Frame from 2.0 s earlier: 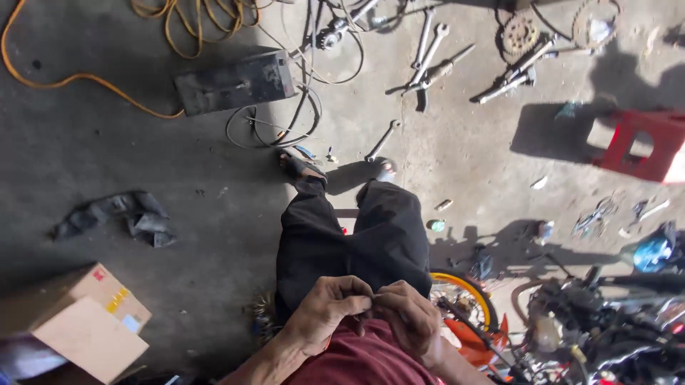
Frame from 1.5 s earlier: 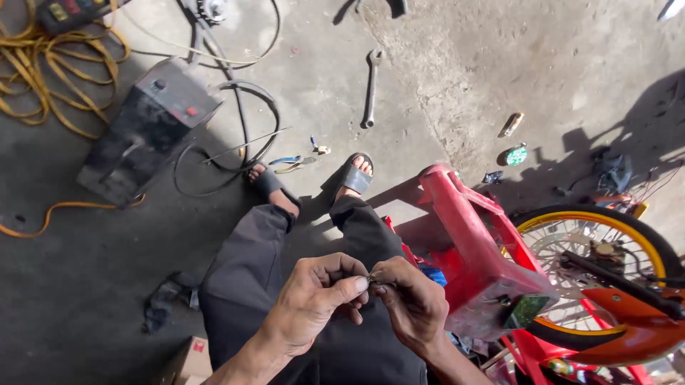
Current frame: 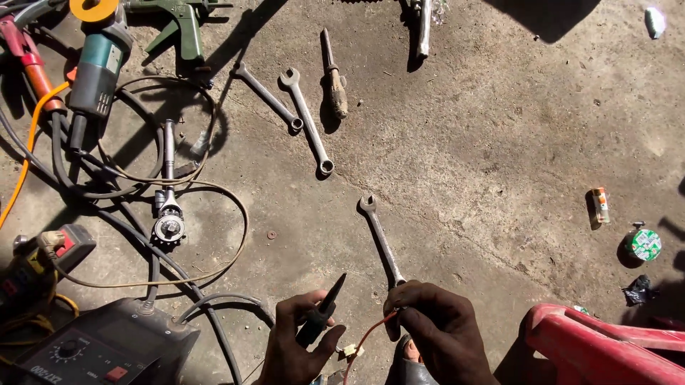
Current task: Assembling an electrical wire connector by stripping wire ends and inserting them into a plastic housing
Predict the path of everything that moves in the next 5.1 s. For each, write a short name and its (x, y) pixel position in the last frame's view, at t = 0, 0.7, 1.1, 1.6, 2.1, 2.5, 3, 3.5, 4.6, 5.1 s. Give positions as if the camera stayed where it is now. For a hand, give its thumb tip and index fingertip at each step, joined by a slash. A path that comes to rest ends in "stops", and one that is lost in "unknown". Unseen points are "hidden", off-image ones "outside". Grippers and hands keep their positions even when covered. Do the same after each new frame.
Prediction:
orange wire with metal terminal: (367, 334) (404, 367) (406, 377) outside (405, 383) (392, 373) (363, 356) (363, 348) (363, 363) (359, 363)
green-handled needle-nose pliers: (320, 314) (353, 339) (354, 356) (354, 363) (352, 363) (351, 352) (359, 359) (354, 363) (348, 374) (349, 372)
left hand: (343, 332)/(318, 296) (347, 341)/(331, 336) (332, 349)/(328, 347) (329, 344)/(330, 349) (330, 341)/(327, 352) (343, 346)/(336, 330) (377, 370)/(351, 362) (365, 373)/(340, 365) (350, 373)/(338, 379) (352, 374)/outside
right hand: (403, 314)/(397, 306) (421, 344)/(409, 340) (424, 361)/(407, 354) (428, 375)/(410, 364) (424, 374)/(408, 358) (415, 358)/(407, 348) (419, 350)/(417, 334) (415, 358)/(416, 342) (421, 359)/(410, 346) (416, 357)/(407, 343)

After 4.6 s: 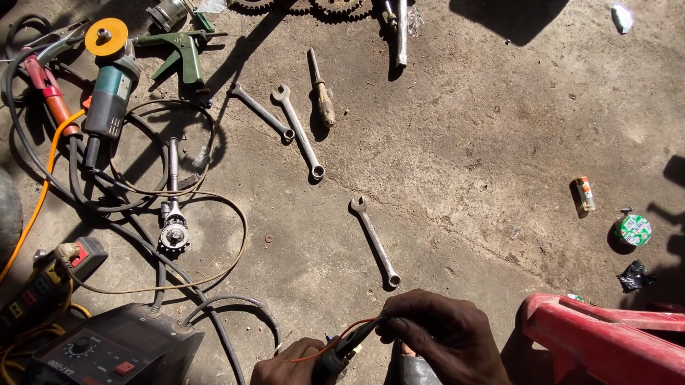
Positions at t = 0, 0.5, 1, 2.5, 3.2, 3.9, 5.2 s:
orange wire with metal terminal: (340, 334) (338, 335) (344, 346) (345, 301) (380, 333) (404, 362) (401, 372)
green-handled needle-nose pliers: (335, 355) (334, 351) (334, 353) (310, 316) (301, 304) stops
blue-handled cutting pliers: hidden hidden hidden (314, 384) (314, 384) (321, 365) (345, 378)
left hand: (337, 354)/(327, 361) (336, 351)/(313, 368) (324, 359)/(311, 371) (319, 330)/(300, 334) outside/(329, 356) outside/(312, 368) outside/(306, 356)
right hand: (394, 328)/(384, 318) (389, 327)/(382, 316) (396, 328)/(385, 322) (392, 280)/(380, 278) (407, 286)/(403, 283) (408, 318)/(399, 305) (399, 334)/(398, 327)

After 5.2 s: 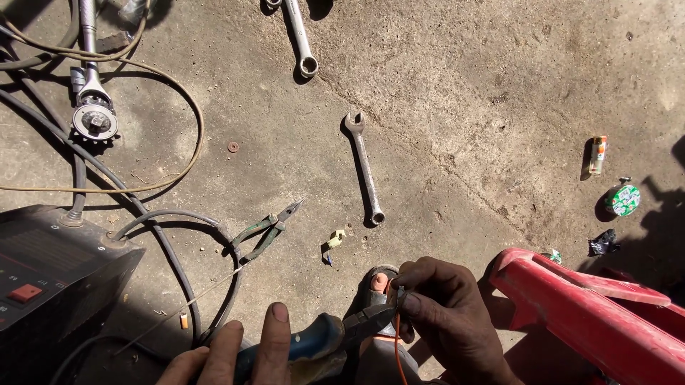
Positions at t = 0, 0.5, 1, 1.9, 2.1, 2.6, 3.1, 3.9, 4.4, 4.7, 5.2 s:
orange wire with metal terminal: (397, 342) (393, 342) (401, 354) (414, 358) (413, 358) (406, 354) (360, 352) (390, 352) (392, 347) (388, 348) (387, 341)
blue-handled cutting pliers: (326, 339) (325, 340) (321, 345) (323, 353) (325, 353) (330, 348) (320, 348) (328, 350) stops
left hand: (288, 354)/(280, 314) (291, 352)/(276, 310) (274, 346)/(276, 308) (288, 355)/(281, 357) (283, 339)/(286, 354) (317, 333)/(306, 331) (288, 340)/(290, 332) (290, 333)/(275, 318) unknown
right hand: (402, 298)/(399, 288) (402, 301)/(401, 289) (396, 309)/(392, 300) (402, 324)/(392, 315) (399, 323)/(390, 314) (398, 316)/(390, 304) (410, 308)/(411, 294) (413, 326)/(424, 307) (405, 322)/(417, 306) (404, 322)/(415, 307) (402, 308)/(408, 295)

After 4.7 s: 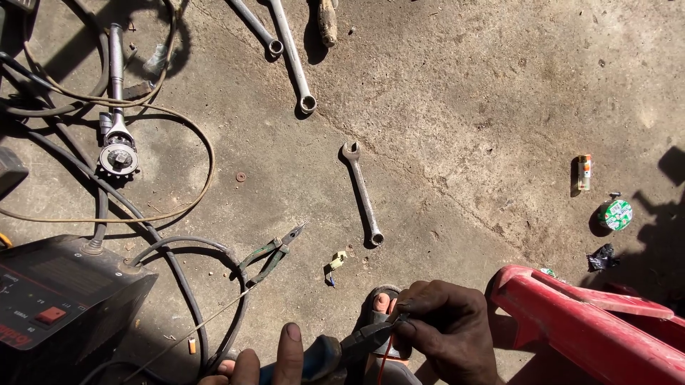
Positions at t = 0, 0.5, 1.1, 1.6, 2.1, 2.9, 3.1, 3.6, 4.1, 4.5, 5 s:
orange wire with metal terminal: (386, 353) (385, 347) (387, 347) (384, 349) (381, 352) (359, 323) (350, 322) (386, 305) (376, 302) (337, 289) (349, 284)
blue-handled cutting pliers: (331, 351) (332, 348) (330, 345) (333, 348) (334, 350) (306, 293) (318, 289) stops
right hand: (400, 328)/(409, 314) (398, 316)/(403, 304) (400, 314)/(407, 302) (399, 317)/(404, 304) (399, 324)/(406, 309) (408, 296)/(415, 284) (402, 304)/(410, 293) (399, 315)/(402, 303) (380, 307)/(380, 308) (386, 283)/(392, 284) (398, 274)/(402, 275)

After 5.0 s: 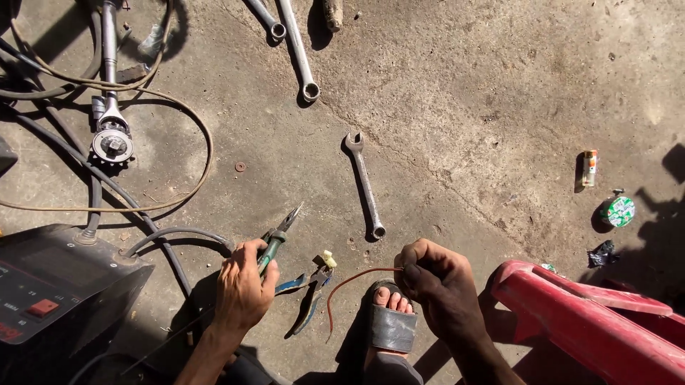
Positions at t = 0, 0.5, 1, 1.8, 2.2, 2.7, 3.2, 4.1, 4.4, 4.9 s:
orange wire with metal terminal: (351, 278) (355, 311) (381, 333) (397, 351) (393, 359) (406, 369) (397, 368) (352, 293) (355, 294) (352, 283)
green-handled needle-nose pliers: (274, 243) (348, 295) (356, 304) (347, 320) (342, 318) (347, 328) (338, 328) (355, 326) stops
left hand: (276, 266)/(267, 251) (354, 311)/(349, 287) (346, 301)/(341, 288) (330, 304)/(329, 292) (323, 304)/(328, 283) (321, 297)/(329, 287) (310, 302)/(314, 293) (343, 332)/(351, 315) (359, 343)/(353, 333) (358, 352)/(347, 340)
right hand: (402, 268)/(406, 270) (418, 296)/(415, 297) (424, 315)/(417, 313) (429, 335)/(413, 339) (420, 340)/(404, 344) (417, 356)/(409, 355) (406, 353)/(395, 364) (416, 318)/(419, 310) (420, 316)/(417, 309) (418, 305)/(420, 304)

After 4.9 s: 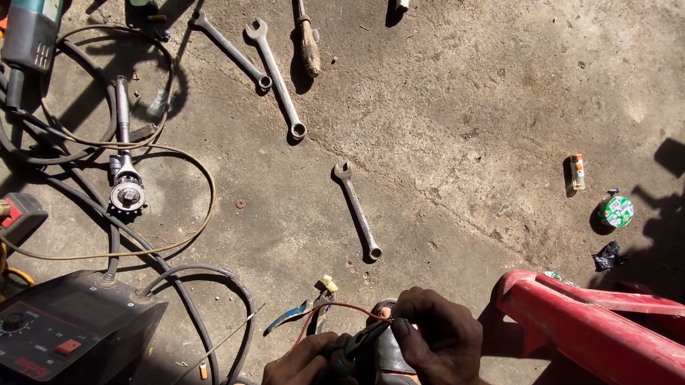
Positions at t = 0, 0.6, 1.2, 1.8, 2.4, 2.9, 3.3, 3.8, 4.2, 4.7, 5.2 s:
orange wire with metal terminal: (334, 304) (337, 304) (334, 294) (331, 277) (335, 259) (335, 261) (336, 261) (330, 275) (325, 293) (323, 293) (325, 300)
green-handled needle-nose pliers: (345, 351) (342, 351) (347, 345) (340, 348) (336, 349) (336, 351) (339, 352) (344, 339) (340, 344) (328, 347) (323, 349)
left hand: (352, 372)/(342, 361) (348, 365)/(335, 361) (356, 366)/(343, 357) (328, 366)/(337, 368) (325, 370)/(333, 371) (343, 366)/(331, 366) (336, 355)/(338, 355) (355, 358)/(352, 352) (342, 364)/(349, 360) (328, 364)/(319, 360) (323, 367)/(310, 367)
right hand: (396, 320)/(399, 319) (394, 318)/(397, 320) (389, 310)/(388, 310) (381, 313)/(385, 310) (376, 312)/(384, 308) (378, 314)/(388, 314) (379, 320)/(390, 318) (386, 316)/(387, 309) (390, 319)/(386, 315) (382, 322)/(378, 317) (378, 323)/(379, 324)

